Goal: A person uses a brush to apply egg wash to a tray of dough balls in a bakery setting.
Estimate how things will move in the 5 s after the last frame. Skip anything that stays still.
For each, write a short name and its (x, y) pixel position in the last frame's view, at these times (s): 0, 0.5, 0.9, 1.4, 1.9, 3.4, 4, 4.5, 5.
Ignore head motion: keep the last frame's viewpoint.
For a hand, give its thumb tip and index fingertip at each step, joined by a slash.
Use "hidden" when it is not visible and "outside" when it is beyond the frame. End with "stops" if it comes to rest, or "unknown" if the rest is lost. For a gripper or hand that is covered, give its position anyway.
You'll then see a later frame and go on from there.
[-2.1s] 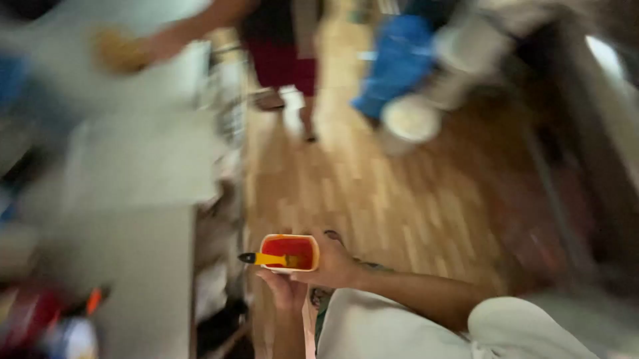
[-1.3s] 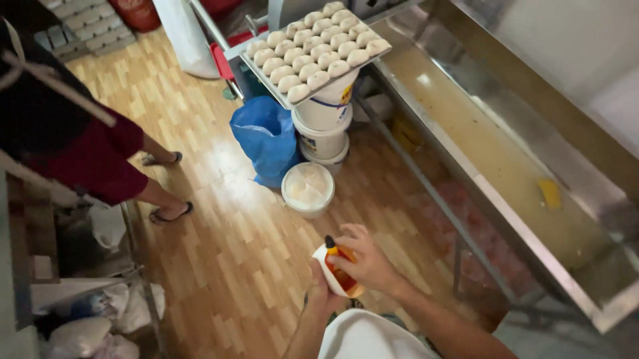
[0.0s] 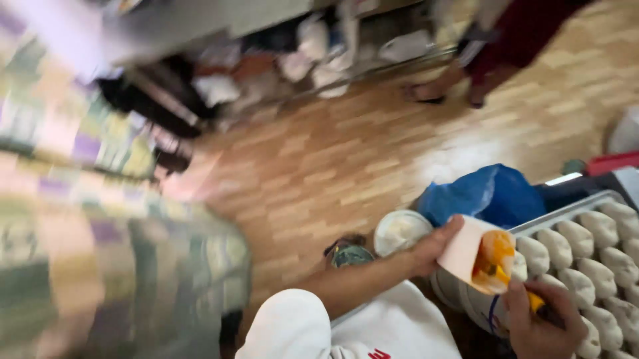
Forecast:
white plastic egg wash tub: (477, 255) (438, 209) (431, 203) (448, 178) (465, 174) (463, 199) (468, 204) stops
yellow brush with black tip: (519, 290) (488, 247) (480, 243) (497, 225) (515, 216) (521, 257) (525, 265) (532, 267) (544, 275)
left hand: (460, 217)/(475, 233) (405, 188)/(426, 188) (406, 167)/(431, 179) (440, 134)/(454, 158) (467, 130)/(469, 160) (461, 155)/(473, 183) (472, 159)/(481, 188) stops
right hand: (519, 279)/(526, 288) (469, 236)/(479, 238) (480, 235)/(482, 230) (495, 219)/(501, 229) (510, 227)/(512, 218) (506, 254)/(515, 250) (541, 257)/(540, 278) (534, 256)/(539, 270) (561, 272)/(558, 291)

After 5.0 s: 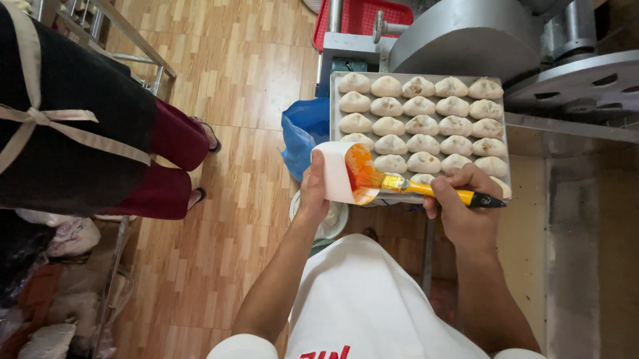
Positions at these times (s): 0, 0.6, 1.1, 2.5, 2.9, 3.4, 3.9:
white plastic egg wash tub: (346, 174) (356, 177) (441, 229) (496, 265) (490, 264) stops
yellow brush with black tip: (429, 190) (402, 192) (495, 269) (525, 288) stops
left hand: (315, 146)/(343, 155) (325, 152)/(347, 159) (397, 179)/(439, 197) (400, 267)/(443, 267) (397, 260)/(440, 255) (435, 301)/(470, 254) (281, 298)/(304, 255)
right hand: (436, 178)/(445, 192) (396, 196)/(412, 178) (412, 251)/(453, 240) (467, 279)/(516, 274) (505, 311)/(530, 312) (463, 296)/(471, 278) (433, 301)/(426, 296)

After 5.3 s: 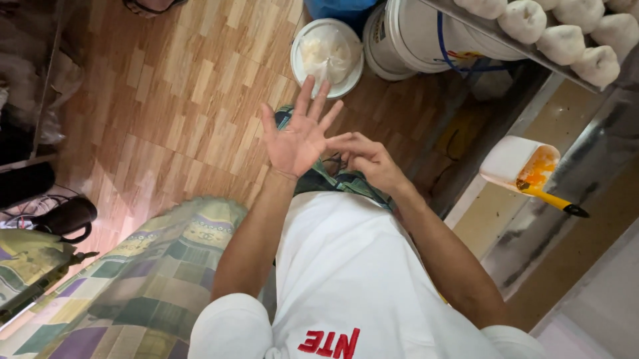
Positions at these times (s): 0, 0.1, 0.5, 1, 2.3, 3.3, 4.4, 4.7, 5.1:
left hand: (259, 106)/(309, 76) (250, 103)/(299, 71) (221, 103)/(261, 66) (242, 41)/(283, 39) outside/(243, 12) outside/(228, 16) (151, 7)/(198, 25) (147, 9)/(193, 23) outside/(248, 20)
right hand: (351, 162)/(328, 139) (351, 165)/(335, 145) (406, 166)/(414, 150) (376, 202)/(375, 198) (435, 73)/(504, 57) (423, 80)/(481, 46) (421, 55)/(485, 34) (398, 86)/(428, 56) (402, 143)/(413, 123)

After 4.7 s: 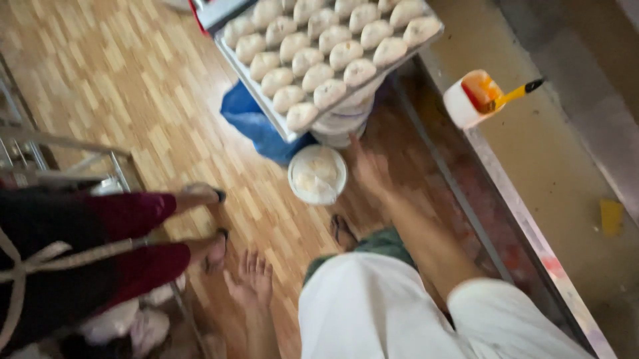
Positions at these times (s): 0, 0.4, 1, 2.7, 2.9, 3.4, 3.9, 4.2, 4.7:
white plastic egg wash tub: (473, 99) (473, 99) (473, 99) (473, 99) (473, 99) (483, 100) (460, 90) (401, 86) (285, 105)
yellow brush with black tip: (513, 95) (513, 95) (513, 95) (513, 95) (513, 95) (518, 98) (509, 73) (453, 57) (301, 78)
left hand: (225, 270)/(246, 251) (241, 233)/(264, 219) (272, 258)/(276, 263) (134, 234)/(109, 234) (219, 192)/(219, 186) (379, 157)/(381, 159) (418, 110)/(425, 102) (374, 94)/(396, 70) (253, 120)/(274, 86)
right hand: (357, 159)/(352, 130) (397, 178)/(390, 161) (429, 270)/(431, 264) outside/(634, 91) (615, 122)/(614, 121) (466, 129)/(508, 101) (451, 117)/(469, 88) (408, 125)/(414, 69) (313, 96)/(310, 98)

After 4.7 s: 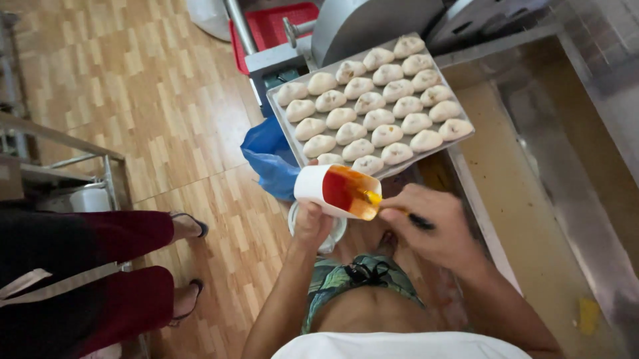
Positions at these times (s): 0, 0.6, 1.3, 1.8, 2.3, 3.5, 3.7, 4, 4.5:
white plastic egg wash tub: (337, 192) (330, 195) (349, 192) (343, 187) (305, 189) (265, 209) (265, 210) (259, 216) (258, 213)
yellow brush with black tip: (391, 207) (401, 200) (487, 247) (438, 206) (365, 181) (427, 163) (382, 175) (395, 174) (443, 157)
left hand: (306, 202)/(328, 170) (312, 197)/(318, 171) (319, 195)/(329, 170) (315, 193)/(323, 166) (283, 194)/(287, 174) (231, 224)/(257, 196) (231, 225)/(256, 195) (225, 233)/(248, 203) (226, 231)/(247, 204)
right hand: (384, 209)/(379, 208) (437, 159)/(440, 173) (440, 209)/(453, 202) (432, 178)/(439, 189) (397, 170)/(401, 175) (431, 162)/(436, 162) (380, 174)/(386, 171) (396, 170)/(400, 168) (438, 157)/(443, 158)

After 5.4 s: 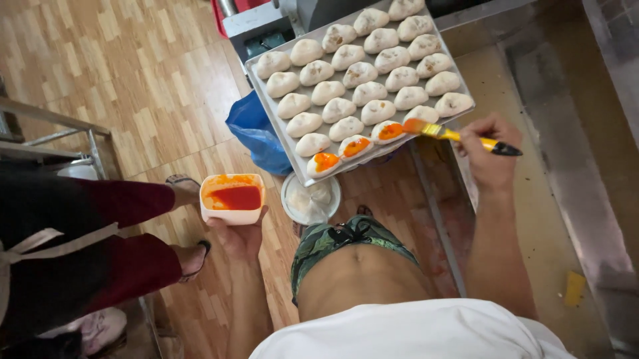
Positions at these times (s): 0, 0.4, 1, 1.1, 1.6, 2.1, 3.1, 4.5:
white plastic egg wash tub: (233, 197) (236, 189) (237, 188) (237, 188) (240, 187) (244, 191) (248, 192) (223, 201)
yellow brush with black tip: (461, 138) (485, 130) (479, 131) (448, 144) (493, 128) (493, 115) (496, 104) hidden
left hand: (198, 216)/(223, 186) (202, 205)/(226, 176) (206, 204)/(228, 175) (207, 205)/(230, 176) (210, 204)/(232, 176) (215, 208)/(234, 180) (220, 207)/(241, 181) (188, 217)/(213, 189)
right hand: (460, 132)/(468, 135) (490, 127)/(496, 127) (479, 133)/(484, 131) (450, 146)/(452, 143) (495, 126)/(504, 127) (501, 116)/(508, 116) (507, 85)/(501, 106) (409, 105)/(407, 106)

